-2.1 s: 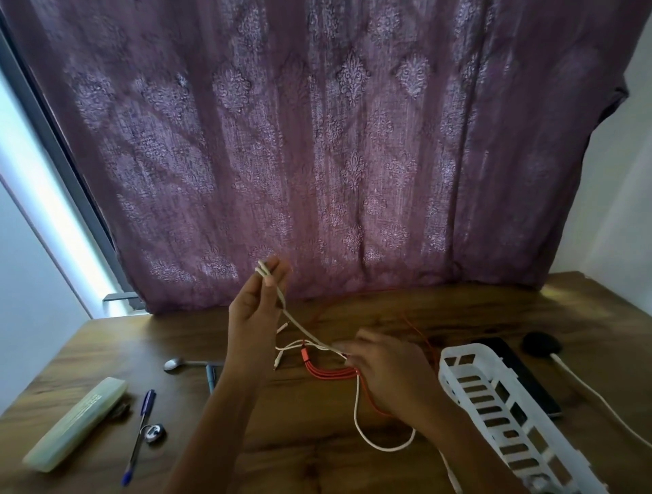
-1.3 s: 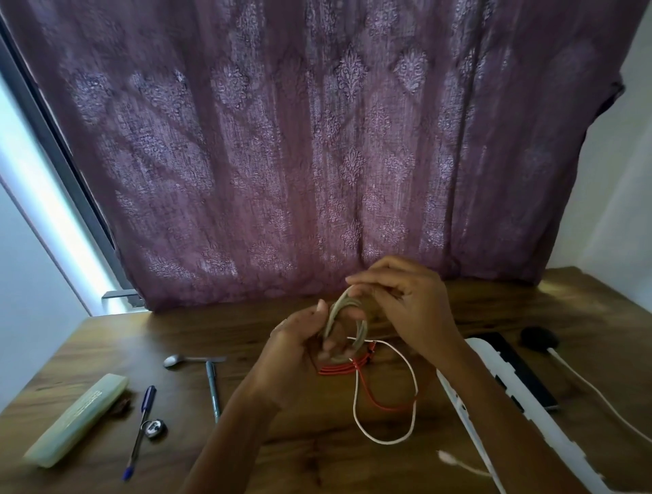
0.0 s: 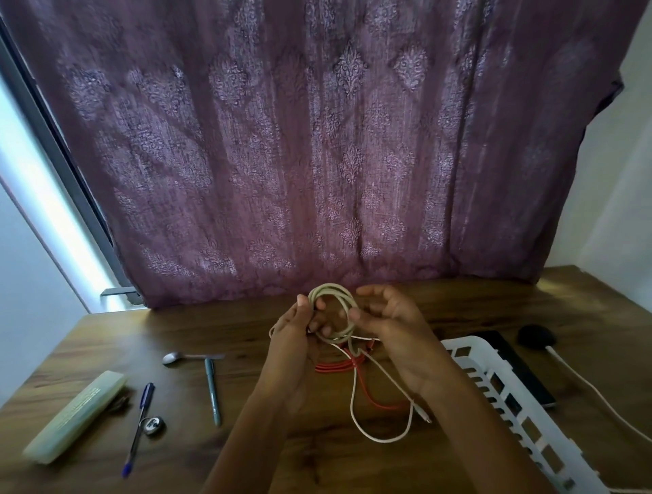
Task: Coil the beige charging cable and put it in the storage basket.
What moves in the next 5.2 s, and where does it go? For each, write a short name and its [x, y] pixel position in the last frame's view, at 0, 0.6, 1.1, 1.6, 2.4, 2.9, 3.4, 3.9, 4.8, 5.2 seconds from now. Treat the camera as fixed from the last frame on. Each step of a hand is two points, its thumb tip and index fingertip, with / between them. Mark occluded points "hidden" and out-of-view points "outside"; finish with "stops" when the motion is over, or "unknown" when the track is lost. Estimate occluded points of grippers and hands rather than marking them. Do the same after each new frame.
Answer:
beige charging cable: [333, 312] [346, 333] [335, 324] [348, 321] [319, 305] [322, 309] [319, 306] [307, 308] [358, 340] [361, 326]
left hand: [305, 291]/[330, 307] [328, 312]/[352, 313] [316, 300]/[334, 315] [324, 302]/[335, 315] [292, 290]/[310, 306] [299, 290]/[315, 307] [296, 290]/[315, 302] [279, 297]/[300, 309] [354, 313]/[362, 300] [350, 303]/[361, 296]
right hand: [347, 312]/[350, 293] [352, 331]/[357, 308] [348, 318]/[345, 310] [354, 298]/[367, 315] [397, 307]/[385, 303] [399, 281]/[393, 272] [347, 304]/[350, 297] [381, 314]/[379, 315] [345, 316]/[357, 301] [359, 316]/[363, 274]

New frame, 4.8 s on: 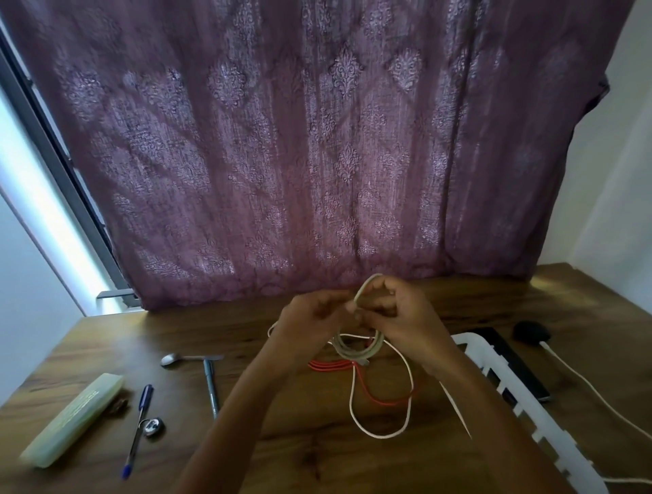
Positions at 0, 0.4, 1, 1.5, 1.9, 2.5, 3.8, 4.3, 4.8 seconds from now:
beige charging cable: [359, 336] [361, 323] [357, 322] [360, 328] [347, 317] [350, 316] [325, 301] [337, 313] [353, 333]
left hand: [354, 311]/[362, 298] [350, 300]/[361, 293] [335, 297]/[359, 280] [344, 309]/[350, 303] [332, 301]/[339, 298] [333, 302]/[340, 287] [306, 289]/[314, 281] [320, 307]/[322, 299] [345, 324]/[359, 295]
right hand: [346, 314]/[356, 299] [358, 313]/[362, 272] [357, 298]/[350, 314] [365, 294]/[354, 313] [351, 321]/[365, 324] [368, 299]/[363, 305] [390, 310]/[382, 312] [356, 305]/[346, 308] [361, 306]/[355, 306]

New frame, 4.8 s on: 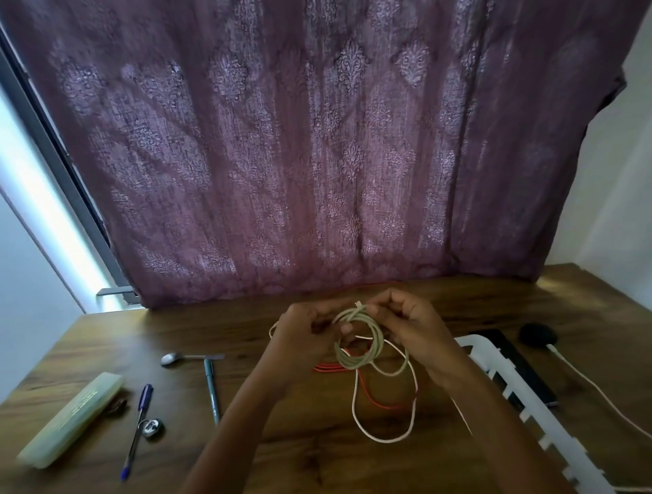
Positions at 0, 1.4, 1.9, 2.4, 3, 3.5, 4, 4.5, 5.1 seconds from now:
beige charging cable: [358, 337] [349, 320] [341, 318] [331, 316] [361, 339] [358, 322] [365, 329] [364, 336] [347, 339]
left hand: [349, 327]/[364, 298] [331, 309]/[338, 299] [323, 309]/[328, 295] [314, 308]/[316, 294] [356, 323]/[363, 301] [342, 301]/[353, 297] [346, 314]/[350, 300] [356, 318]/[360, 315] [350, 324]/[356, 319]
right hand: [366, 308]/[360, 309] [362, 328]/[372, 315] [366, 314]/[362, 331] [393, 304]/[384, 304] [388, 315]/[370, 311] [378, 318]/[365, 316] [376, 324]/[373, 320] [369, 326]/[373, 308] [351, 333]/[357, 331]

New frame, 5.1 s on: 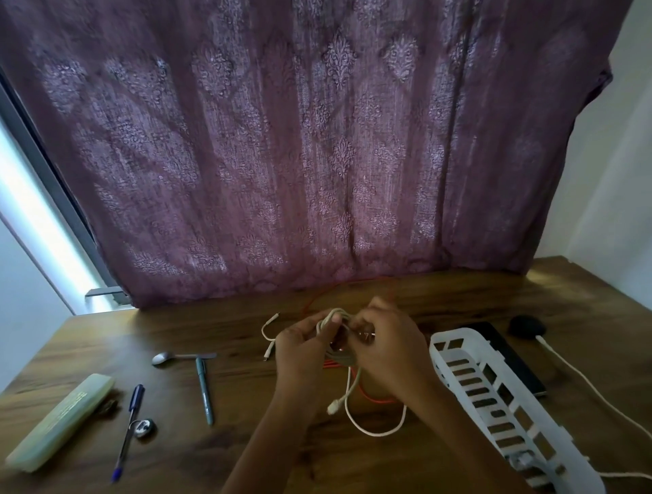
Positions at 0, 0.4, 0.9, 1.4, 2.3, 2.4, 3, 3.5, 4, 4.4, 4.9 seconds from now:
beige charging cable: [337, 334] [350, 339] [334, 321] [346, 343] [351, 339] [353, 338] [338, 331] [333, 338] [335, 344] [318, 354] [312, 366]
left hand: [339, 319]/[346, 315] [339, 324]/[349, 314] [324, 303]/[329, 296] [348, 325]/[351, 298] [335, 315]/[344, 316] [336, 314]/[341, 317] [323, 311]/[325, 308] [320, 316]/[327, 301] [327, 330]/[325, 323] [315, 336]/[315, 326] [306, 354]/[309, 344]
right hand: [341, 328]/[347, 327] [349, 314]/[362, 333] [363, 305]/[359, 305] [363, 319]/[347, 324] [353, 328]/[347, 319] [359, 317]/[339, 318] [344, 331]/[347, 339] [363, 341]/[367, 340] [368, 338]/[362, 332] [340, 354]/[341, 344] [338, 352]/[359, 342]

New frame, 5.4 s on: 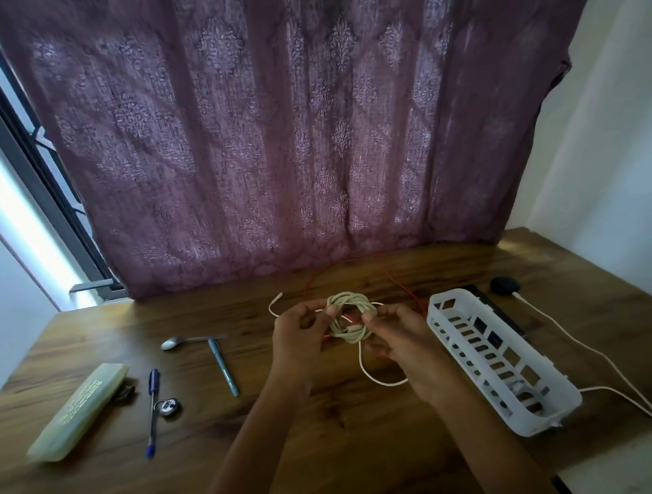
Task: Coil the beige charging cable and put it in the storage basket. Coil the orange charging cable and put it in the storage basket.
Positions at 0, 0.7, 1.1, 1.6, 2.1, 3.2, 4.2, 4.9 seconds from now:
beige charging cable: [350, 317] [472, 324] [501, 332] [495, 364] [497, 363] [495, 357] stops
orange charging cable: [346, 322] [346, 322] [346, 322] [346, 322] [346, 322] [331, 331] [341, 275] [312, 224]
left hand: [334, 308]/[336, 302] [452, 327]/[454, 314] [473, 331]/[454, 311] [474, 342]/[448, 324] [479, 340]/[452, 324] [336, 366]/[332, 347] [339, 289]/[354, 293] [323, 219]/[324, 195]
right hand: [363, 313]/[365, 311] [483, 333]/[490, 327] [505, 326]/[500, 322] [486, 346]/[479, 349] [488, 349]/[475, 344] [343, 349]/[342, 329] [353, 260]/[351, 249] [328, 261]/[318, 260]

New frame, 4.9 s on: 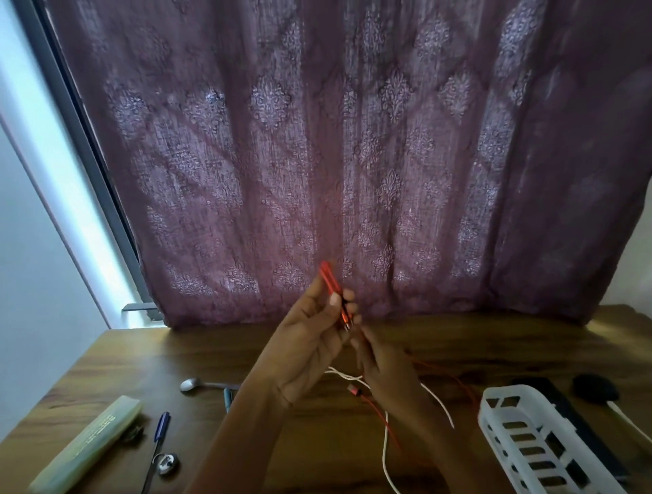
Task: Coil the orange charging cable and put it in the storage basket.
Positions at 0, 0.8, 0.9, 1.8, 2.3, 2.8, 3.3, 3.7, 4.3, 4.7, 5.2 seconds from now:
orange charging cable: [335, 293] [367, 333] [368, 328] [328, 305] [304, 307] [363, 337] [353, 318] [325, 315] [349, 327] [384, 342] [337, 308]
left hand: [343, 294]/[349, 265] [372, 335]/[386, 344] [375, 333]/[391, 331] [307, 284]/[335, 276] [309, 301]/[318, 299] [361, 324]/[387, 336] [329, 286]/[371, 292] [312, 289]/[339, 299] [362, 328]/[375, 324] [369, 306]/[410, 334] [302, 278]/[340, 275]
right hand: [351, 336]/[342, 329] [371, 283]/[362, 277] [371, 278]/[361, 271] [379, 321]/[367, 327] [358, 369]/[344, 367] [381, 297]/[365, 295] [395, 321]/[377, 308] [359, 375]/[354, 359] [375, 329]/[372, 323] [386, 298]/[381, 294] [377, 331]/[365, 322]

